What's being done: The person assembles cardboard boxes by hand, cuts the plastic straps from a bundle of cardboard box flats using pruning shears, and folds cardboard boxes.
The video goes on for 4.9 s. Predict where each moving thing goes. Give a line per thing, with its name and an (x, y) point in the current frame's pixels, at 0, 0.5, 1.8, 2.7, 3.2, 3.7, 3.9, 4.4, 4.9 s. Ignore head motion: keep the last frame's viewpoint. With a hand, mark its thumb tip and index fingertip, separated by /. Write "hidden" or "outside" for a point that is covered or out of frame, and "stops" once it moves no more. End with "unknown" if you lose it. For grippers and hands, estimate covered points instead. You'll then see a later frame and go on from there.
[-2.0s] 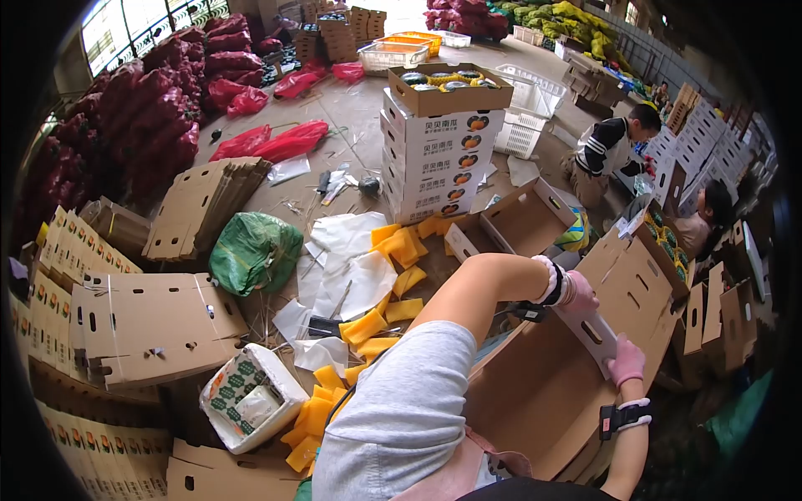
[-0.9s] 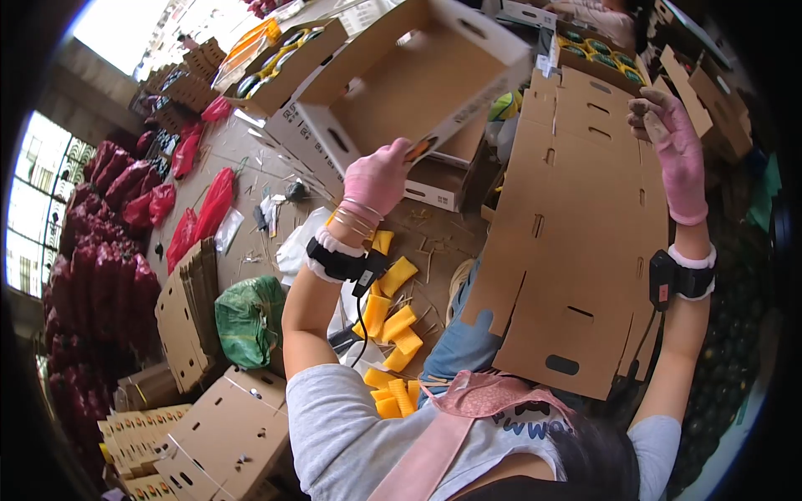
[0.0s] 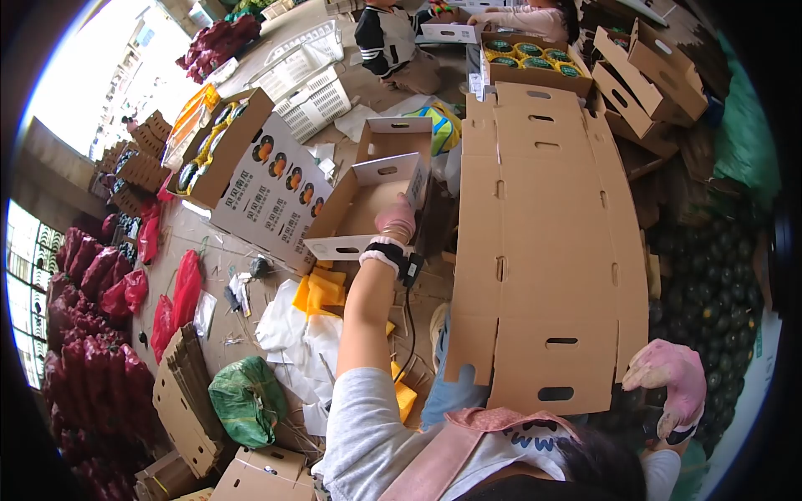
white printed cardboard tray box: (370, 207) (368, 214) (400, 237) stops
foldable cardboard tray box: (549, 238) (549, 238) (549, 238) (545, 242) (545, 215) (542, 281) (539, 287) (532, 262) (520, 302)
left hand: (406, 209)/(399, 201) (407, 222)/(403, 210) (443, 274)/(437, 243) (451, 277)/(456, 262) (444, 248)/(444, 216) (386, 273)/(392, 252) (450, 345)/(444, 334) (475, 362)/(476, 346) (475, 445)/(487, 430)

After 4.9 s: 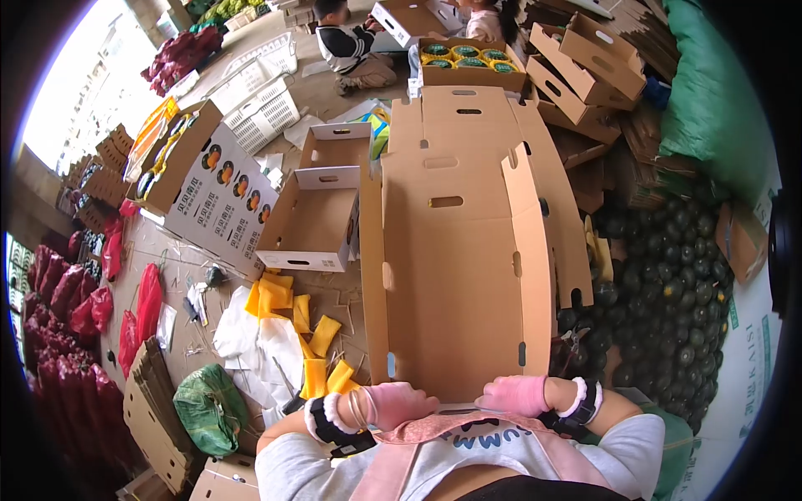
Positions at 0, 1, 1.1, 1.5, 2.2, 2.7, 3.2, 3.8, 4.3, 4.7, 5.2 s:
foldable cardboard tray box: (454, 288) (449, 299) (453, 305) (453, 321) (451, 314) (311, 126) (323, 159) (328, 155) stops
foldable cardboard tray box: (482, 132) (482, 132) (482, 132) (482, 132) (482, 132) (482, 132) (437, 158) (442, 161) (486, 178) (500, 216) (494, 346)
left hand: (415, 429)/(427, 414) (365, 201)/(375, 194) (377, 207)/(376, 192) (387, 250)/(399, 225) (392, 232)/(401, 212) (286, 206)/(286, 205) (337, 203)/(331, 205) (353, 200)/(351, 200) (393, 283)/(386, 245) (399, 298)/(406, 271) (338, 312)/(334, 306)
right hand: (502, 417)/(488, 405) (522, 211)/(519, 193) (523, 204)/(527, 185) (535, 228)/(518, 219) (502, 213)/(498, 205) (565, 259)/(581, 230) (552, 265)/(575, 234) (549, 266)/(569, 238) (554, 272)/(562, 239) (552, 298)/(561, 265) (618, 311)/(610, 306)

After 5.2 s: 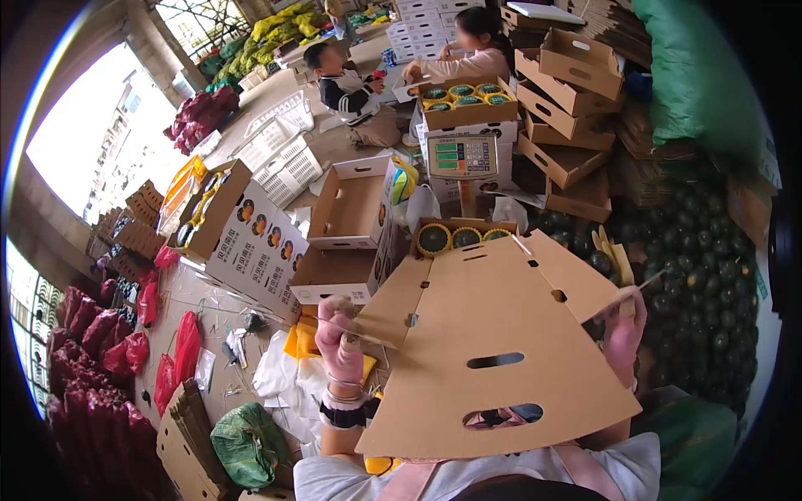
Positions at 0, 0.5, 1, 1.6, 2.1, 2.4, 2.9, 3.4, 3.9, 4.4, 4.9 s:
foldable cardboard tray box: (489, 332) (477, 303) (417, 298) (375, 421) (481, 318) (448, 336) (476, 314) (478, 330) (477, 324) (467, 317) (393, 188)
left hand: (365, 327)/(362, 324) (389, 423)/(402, 387) (460, 387)/(456, 370) (499, 402)/(504, 379) (421, 232)/(425, 231) (411, 237)/(417, 236) (398, 270)/(417, 257) (424, 279)/(429, 234) (422, 248)/(427, 234) (435, 257)/(438, 218) (401, 285)/(400, 274)
right hand: (621, 298)/(615, 297) (567, 417)/(545, 410) (513, 399)/(511, 364) (523, 406)/(504, 394) (566, 195)/(558, 190) (537, 217)/(527, 225) (540, 249)/(524, 239) (517, 257)/(504, 220) (510, 233)/(506, 222) (510, 228)/(511, 222) (499, 162)/(497, 152)

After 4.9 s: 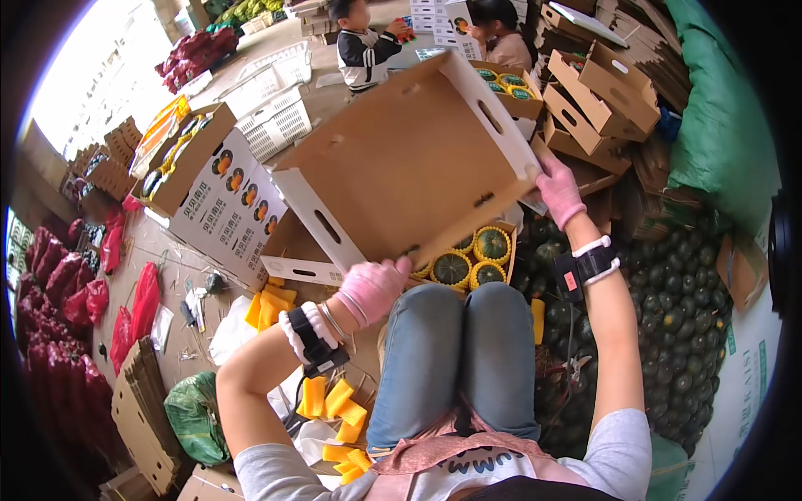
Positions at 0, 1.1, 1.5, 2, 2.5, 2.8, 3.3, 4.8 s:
foldable cardboard tray box: (407, 169) (322, 204) (309, 209) stops
left hand: (393, 281)/(393, 268) (342, 228)/(341, 205) (374, 304)/(380, 287) (352, 419)/(343, 414) (350, 457)/(346, 457) (322, 488)/(303, 494) outside unknown
right hand: (530, 166)/(527, 154) (481, 270)/(478, 258) (483, 319)/(471, 300) (481, 342)/(468, 342) (430, 298)/(411, 303) (451, 285)/(440, 286) (470, 282)/(474, 277) unknown

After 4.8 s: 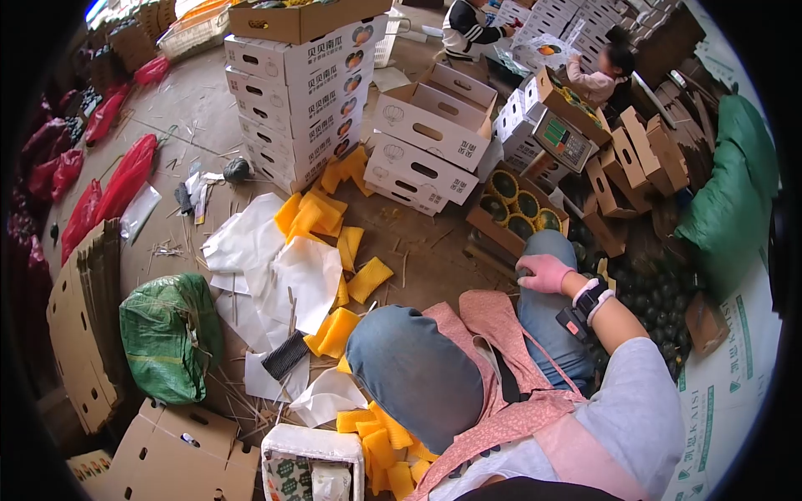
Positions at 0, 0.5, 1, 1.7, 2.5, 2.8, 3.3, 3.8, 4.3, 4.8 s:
strapped bundle of cardboard flats: (182, 457) (182, 457) (182, 457) (182, 457) (182, 457) outside outside outside outside outside

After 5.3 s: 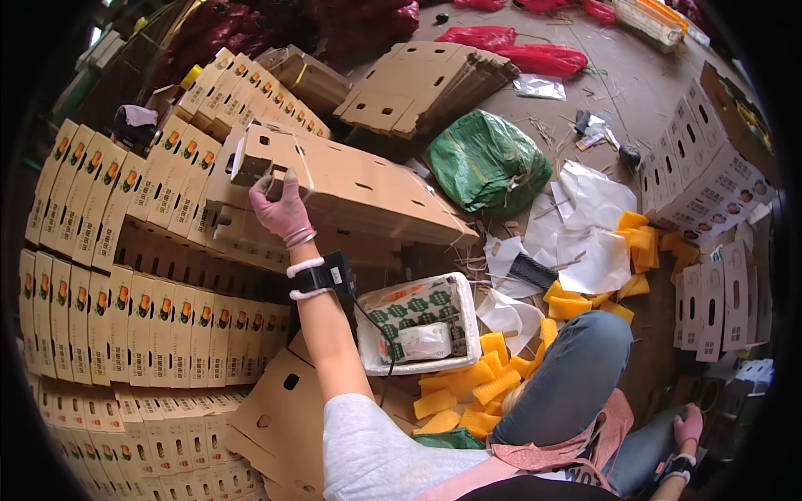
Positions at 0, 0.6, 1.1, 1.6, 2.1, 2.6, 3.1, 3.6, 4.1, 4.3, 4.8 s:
strapped bundle of cardboard flats: (351, 185) (384, 169) (402, 269) (398, 271) (393, 259) (395, 253) (400, 257) (396, 260) (396, 263) (404, 268) (398, 272)
left hand: (290, 169)/(273, 177) (376, 176)/(339, 186) (407, 365)/(353, 381) (497, 404)/(447, 428) (500, 399)/(457, 417) (500, 402)/(455, 425) (500, 405)/(454, 416) (510, 413)/(464, 406) (517, 421)/(467, 408) stops
right hand: (677, 420)/(685, 410) (678, 419)/(685, 411) (658, 377)/(665, 362) (430, 283)/(426, 256) (407, 253)/(411, 261) (413, 251)/(420, 260) (430, 280)/(420, 267) (427, 263)/(420, 256) (423, 269)/(424, 260) (440, 264)/(431, 257) (432, 269)/(433, 258)

